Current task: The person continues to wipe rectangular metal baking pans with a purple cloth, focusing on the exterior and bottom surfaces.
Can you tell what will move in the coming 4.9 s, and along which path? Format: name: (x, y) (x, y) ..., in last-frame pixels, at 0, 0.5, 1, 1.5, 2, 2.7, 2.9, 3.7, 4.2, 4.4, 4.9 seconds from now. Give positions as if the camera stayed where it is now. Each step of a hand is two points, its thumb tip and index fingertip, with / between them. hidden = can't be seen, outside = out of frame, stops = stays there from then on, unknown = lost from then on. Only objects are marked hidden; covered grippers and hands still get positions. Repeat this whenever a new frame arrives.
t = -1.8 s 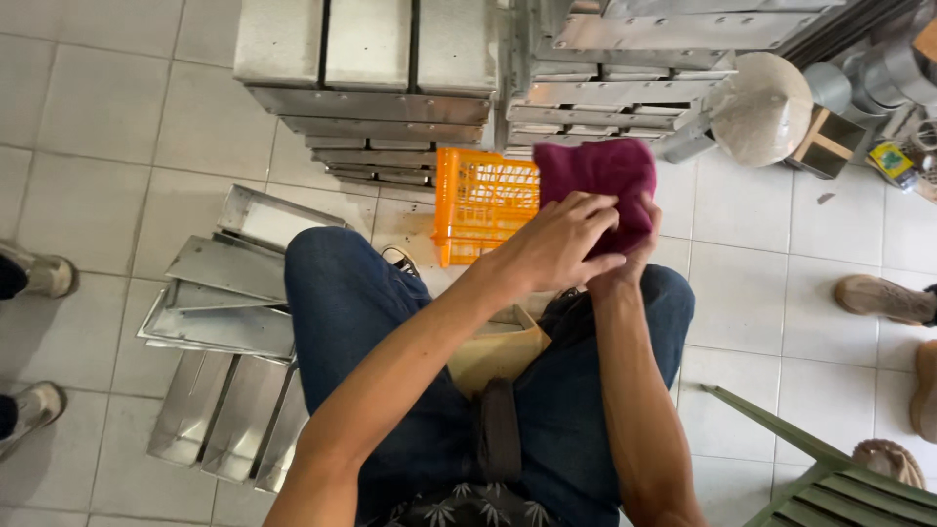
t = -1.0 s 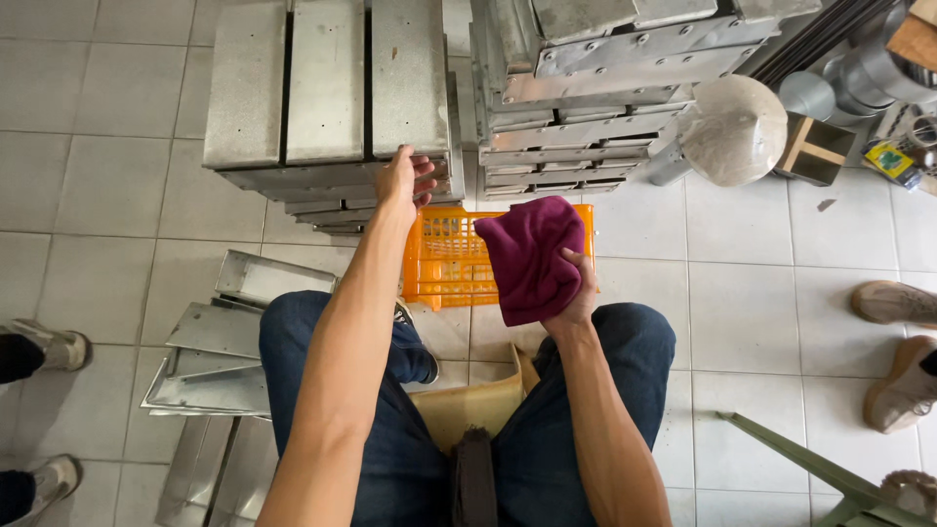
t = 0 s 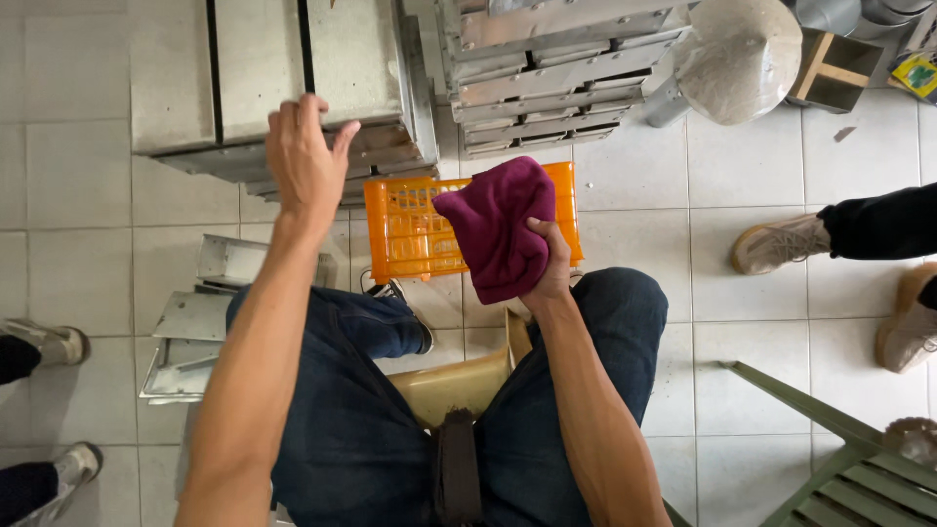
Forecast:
purple cloth: (498, 227) (499, 227) (534, 236) stops
left hand: (358, 127)/(333, 124) (361, 130)/(356, 124) (369, 129)/(361, 124) (373, 126)/(363, 119) (373, 126)/(366, 119) (315, 87)/(306, 83) (309, 110)/(297, 113) (347, 169)/(328, 137) (341, 158)/(327, 134) (343, 163)/(325, 134) (338, 148)/(322, 127)
right hand: (528, 227)/(518, 223) (421, 287)/(443, 227) (388, 143)/(397, 134) (388, 138)/(400, 138) (396, 134)/(405, 136) (386, 164)/(398, 155) (379, 165)/(378, 150) (358, 133)/(358, 132) (358, 128)/(360, 127) (351, 122)/(353, 122) (334, 134)/(343, 124)

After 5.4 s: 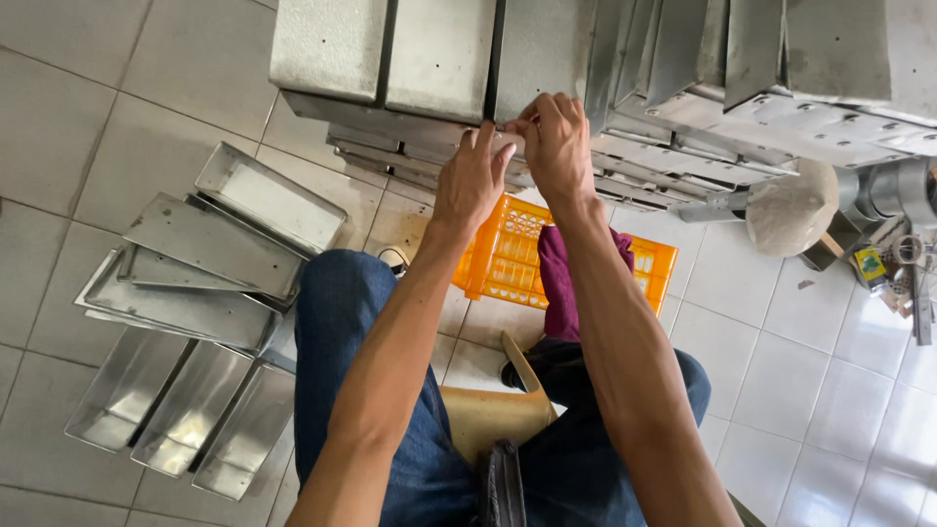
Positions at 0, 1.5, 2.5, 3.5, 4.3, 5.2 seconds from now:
purple cloth: (562, 281) (562, 281) (579, 262) (581, 261) (573, 279) (573, 279)
left hand: (516, 146)/(497, 129) (522, 146)/(503, 128) (509, 193)/(497, 179) (579, 155)/(557, 144) (499, 188)/(505, 152) (525, 187)/(512, 165)
right hand: (522, 118)/(528, 128) (518, 138)/(528, 136) (547, 296)/(588, 258) (564, 293)/(584, 268) (580, 220)/(589, 201) (524, 137)/(528, 140)

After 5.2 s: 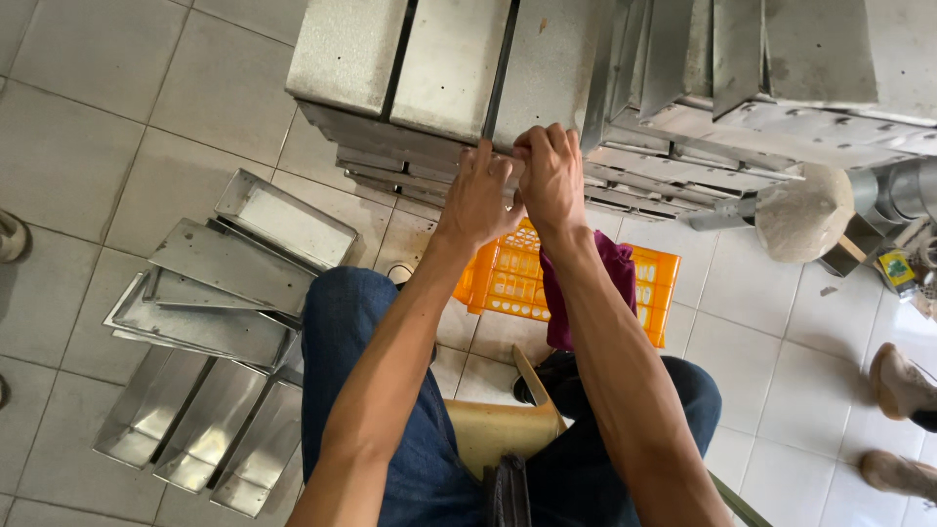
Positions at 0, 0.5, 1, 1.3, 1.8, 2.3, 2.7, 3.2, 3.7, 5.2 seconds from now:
flat metal pan lid: (454, 62) (454, 62) (454, 62) (454, 62) (452, 47) (454, 39) (461, 2) outside outside outside
left hand: (520, 203)/(507, 182) (516, 207)/(503, 189) (488, 218)/(488, 203) (390, 149)/(395, 153) (392, 119)/(386, 130) (387, 119)/(385, 131) (387, 117)/(386, 126) (394, 125)/(391, 140) (400, 128)/(396, 145) (415, 127)/(409, 133)
right hand: (519, 155)/(523, 157) (518, 154)/(524, 157) (509, 160)/(510, 146) (442, 148)/(443, 135) (437, 139)/(436, 137) (444, 112)/(436, 111) (463, 71)/(452, 60) (486, 20)/(462, 6) outside outside

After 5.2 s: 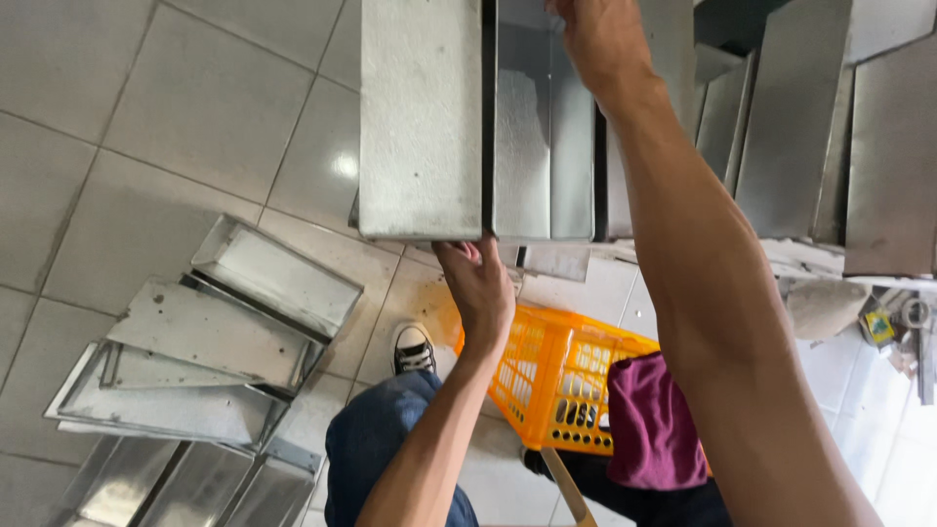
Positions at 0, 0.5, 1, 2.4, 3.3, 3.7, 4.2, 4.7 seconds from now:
purple cloth: (654, 420) (654, 420) (654, 420) (752, 475) (698, 394) (682, 399) (621, 409) (664, 413)
flat metal pan lid: (527, 9) (578, 55) (687, 155) (662, 442) (625, 420) (610, 416) (627, 413) (630, 408)
left hand: (487, 241)/(473, 241) (494, 262)/(471, 252) (446, 347)/(434, 350) (528, 461)/(521, 453) (523, 410)/(525, 414) (509, 399)/(502, 391) (517, 399)/(511, 391) (528, 396)/(518, 382)

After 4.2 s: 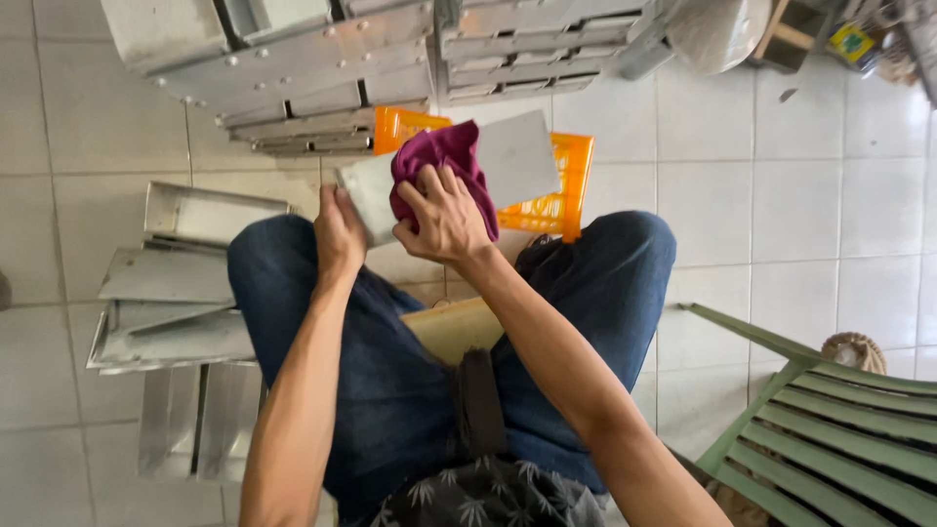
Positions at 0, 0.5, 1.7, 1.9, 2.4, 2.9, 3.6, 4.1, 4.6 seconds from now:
purple cloth: (442, 173) (474, 157) (442, 171) (441, 167) (417, 179) (417, 204) (465, 204) (407, 216) (435, 195)
left hand: (341, 195)/(348, 198) (348, 188)/(349, 187) (362, 184)/(377, 190) (361, 184)/(380, 189) (366, 187)/(382, 189) (355, 184)/(370, 185) (363, 182)/(372, 182) (358, 183)/(372, 189) (363, 188)/(376, 194)
right hand: (408, 230)/(407, 206) (427, 197)/(437, 195) (432, 203)/(400, 177) (409, 201)/(382, 157) (406, 212)/(373, 175) (407, 242)/(378, 211) (486, 228)/(449, 204) (386, 251)/(367, 210) (418, 226)/(379, 196)

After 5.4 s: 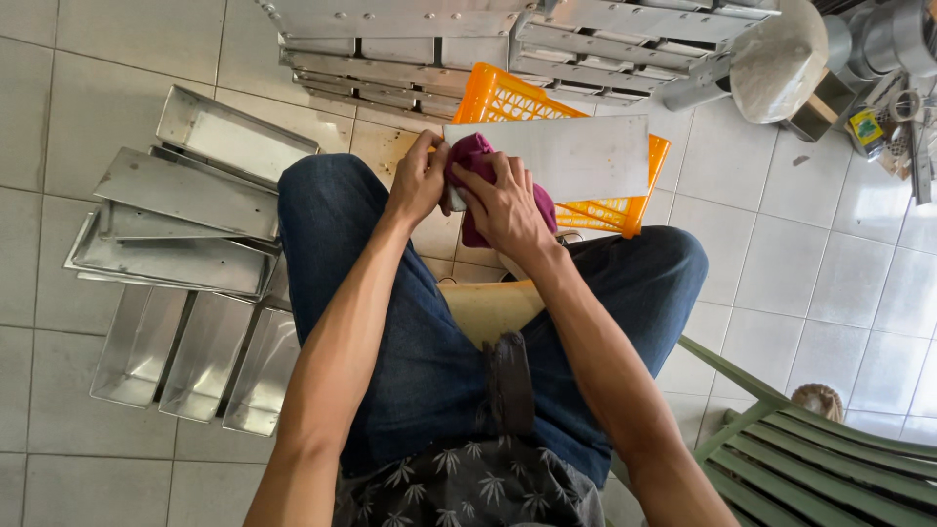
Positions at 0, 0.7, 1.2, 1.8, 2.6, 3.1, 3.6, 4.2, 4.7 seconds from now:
purple cloth: (495, 187) (514, 180) (517, 180) (512, 201) (552, 137) (500, 167) (503, 155) (560, 148) (647, 148)
flat metal pan lid: (546, 161) (553, 158) (552, 161) (549, 153) (554, 151) (564, 143) (559, 147) (548, 151) (560, 149)
right hand: (463, 200)/(456, 181) (492, 206)/(457, 176) (498, 205)/(457, 176) (498, 224)/(458, 201) (523, 150)/(536, 106) (485, 191)/(453, 158) (479, 173)/(465, 126) (528, 173)/(526, 124) (629, 148)/(656, 103)

